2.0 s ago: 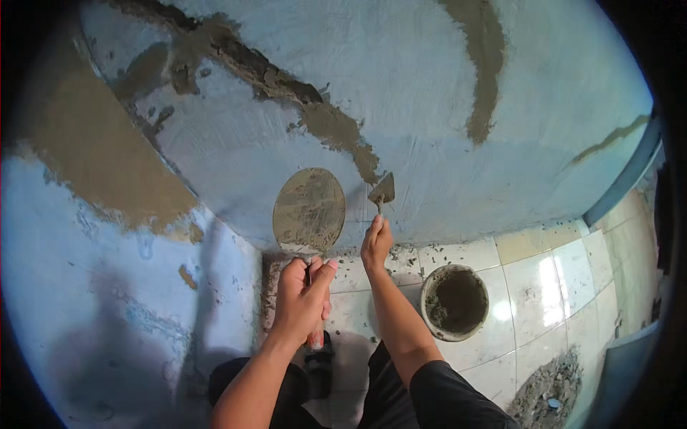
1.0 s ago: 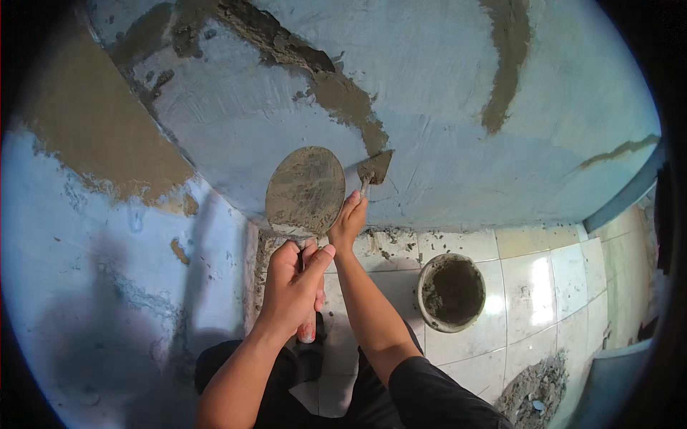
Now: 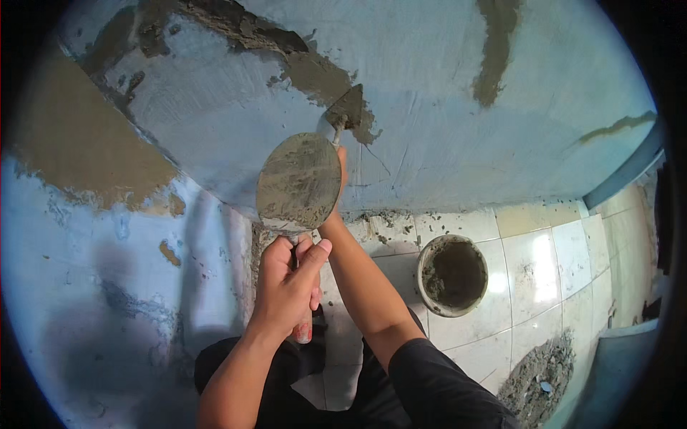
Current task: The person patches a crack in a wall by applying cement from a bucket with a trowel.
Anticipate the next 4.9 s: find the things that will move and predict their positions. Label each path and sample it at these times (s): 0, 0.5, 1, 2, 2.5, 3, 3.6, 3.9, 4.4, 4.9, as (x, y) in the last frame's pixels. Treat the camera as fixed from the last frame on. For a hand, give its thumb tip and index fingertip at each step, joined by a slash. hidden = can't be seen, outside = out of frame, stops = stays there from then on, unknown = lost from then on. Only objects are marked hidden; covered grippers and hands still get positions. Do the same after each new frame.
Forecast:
small pointed trowel: (345, 113) (386, 168) (384, 165) (375, 167) (383, 166) (389, 149) (383, 141) (404, 154) (358, 151) (372, 152)
large oval trowel: (298, 190) (301, 189) (310, 193) (300, 213) (287, 218) (291, 218) (286, 223) (280, 219) (292, 222) (297, 220)
left hand: (326, 242)/(303, 265) (327, 245)/(306, 265) (333, 239)/(315, 256) (324, 269)/(305, 291) (314, 276)/(293, 290) (316, 278)/(293, 293) (310, 282)/(290, 298) (308, 280)/(288, 299) (318, 284)/(296, 296) (320, 280)/(298, 298)
right hand: (329, 152)/(326, 161) (374, 192)/(368, 203) (377, 196)/(379, 207) (362, 190)/(361, 199) (374, 192)/(376, 195) (388, 180)/(396, 181) (391, 171)/(400, 176) (400, 184)/(404, 188) (344, 184)/(347, 186) (362, 184)/(363, 188)

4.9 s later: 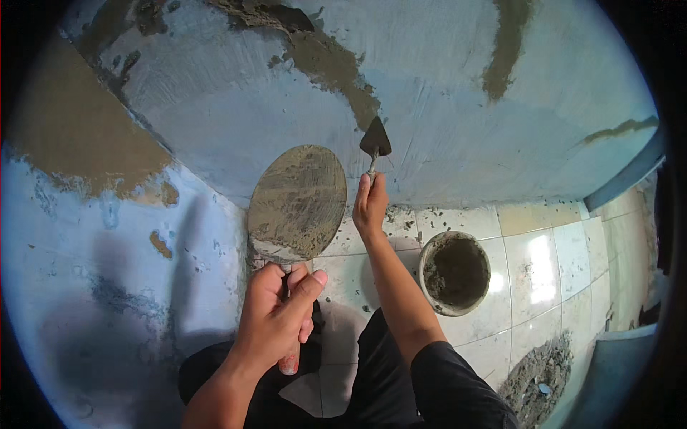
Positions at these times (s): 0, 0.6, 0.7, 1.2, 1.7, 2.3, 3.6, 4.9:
small pointed trowel: (376, 143) (401, 190) (423, 193) (390, 145) (396, 100) (385, 116) (327, 105) (347, 102)
large oval trowel: (297, 209) (360, 200) (383, 188) (264, 173) (246, 177) (264, 174) (234, 184) (261, 183)
left hand: (321, 275)/(296, 295) (363, 254)/(336, 272) (387, 239)/(360, 264) (305, 200)/(297, 229) (283, 218)/(274, 246) (305, 219)/(292, 252) (264, 234)/(256, 264) (292, 240)/(283, 266)
right hand: (365, 176)/(366, 180) (440, 209)/(422, 226) (454, 218)/(441, 234) (391, 187)/(397, 190) (393, 141)/(402, 142) (383, 151)/(385, 158) (313, 145)/(314, 156) (324, 144)/(326, 148)

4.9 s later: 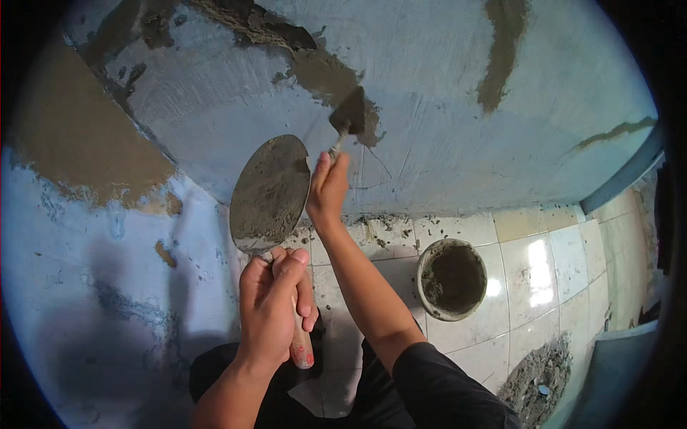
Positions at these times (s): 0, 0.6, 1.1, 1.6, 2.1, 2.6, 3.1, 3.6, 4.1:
small pointed trowel: (348, 116) (416, 185) (430, 231) (466, 213) (465, 251) (477, 284) (468, 291) (433, 305) (443, 293)
large oval trowel: (269, 198) (335, 199) (411, 195) (441, 218) (438, 207) (401, 231) (423, 234) stops
left hand: (299, 253)/(291, 276) (348, 247)/(332, 269) (417, 238)/(396, 264) (440, 264)/(415, 267) (436, 257)/(410, 265) (411, 266)/(392, 271) (429, 270)/(416, 272) (419, 276)/(417, 275) (420, 276)/(417, 279)
right hand: (325, 157)/(327, 160) (433, 214)/(418, 213) (457, 255)/(457, 261) (447, 249)/(457, 236) (449, 278)/(461, 270) (482, 310)/(486, 307) (474, 316)/(477, 314) (443, 306)/(442, 308) (453, 298)/(454, 301)

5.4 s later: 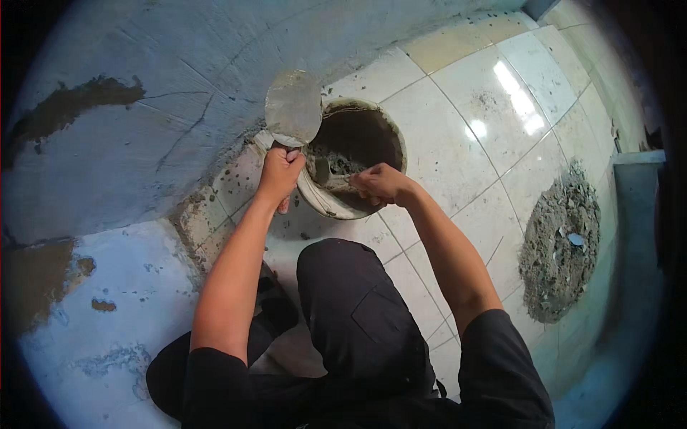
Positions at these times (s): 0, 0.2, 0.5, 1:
small pointed trowel: (339, 184) (340, 184) (342, 153) (289, 119)
large oval trowel: (293, 112) (289, 112) (267, 126) (246, 133)
round cement bucket: (350, 159) (351, 156) (334, 151) (308, 154)
left hand: (303, 156)/(294, 169) (303, 152)/(297, 162) (288, 156)/(277, 166) (260, 160)/(259, 177)
right hand: (353, 179)/(365, 195) (357, 176)/(370, 195) (372, 170)/(371, 187) (331, 139)/(320, 150)

